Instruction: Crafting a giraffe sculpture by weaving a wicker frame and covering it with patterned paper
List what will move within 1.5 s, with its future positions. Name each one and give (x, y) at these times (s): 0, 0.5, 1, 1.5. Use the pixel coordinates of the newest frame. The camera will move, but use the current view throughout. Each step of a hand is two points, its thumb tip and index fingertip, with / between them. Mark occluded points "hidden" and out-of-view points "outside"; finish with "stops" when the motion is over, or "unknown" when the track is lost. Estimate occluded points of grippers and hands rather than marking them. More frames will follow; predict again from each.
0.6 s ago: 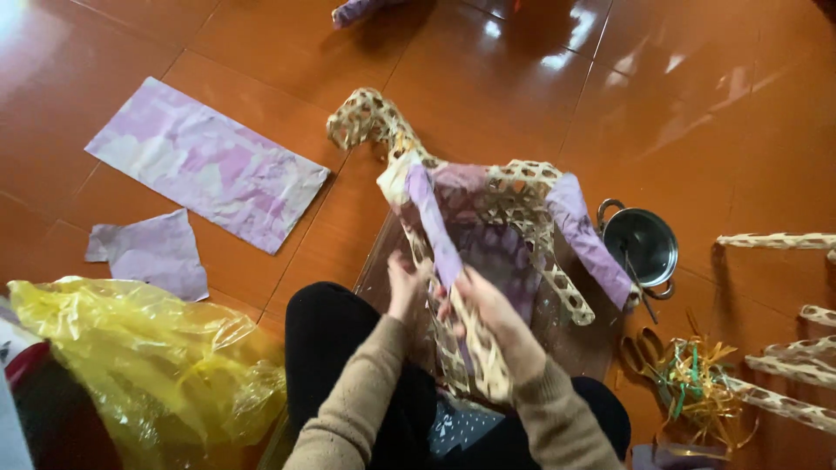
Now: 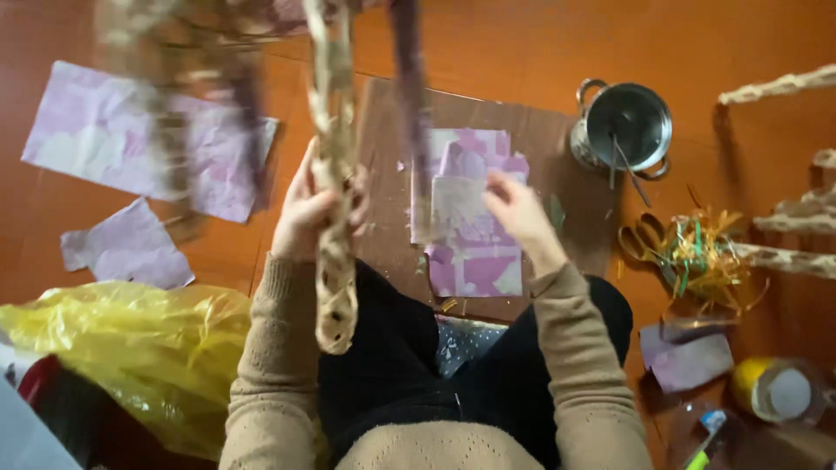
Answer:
wicker giraffe frame partly covered in purple paper: (255, 39) (269, 71) (282, 69) (282, 69)
small purple and white patterned paper sheet: (474, 236) (475, 237) (481, 220) (470, 216)
thin glue brush: (628, 170) (628, 170) (628, 170) (632, 146)
left hand: (348, 200)/(331, 122) (312, 112)/(342, 113) (442, 235)/(436, 231) (420, 226)/(422, 229)
right hand: (485, 200)/(486, 173) (430, 272)/(445, 259) (455, 235)/(453, 230) (626, 174)/(628, 168)

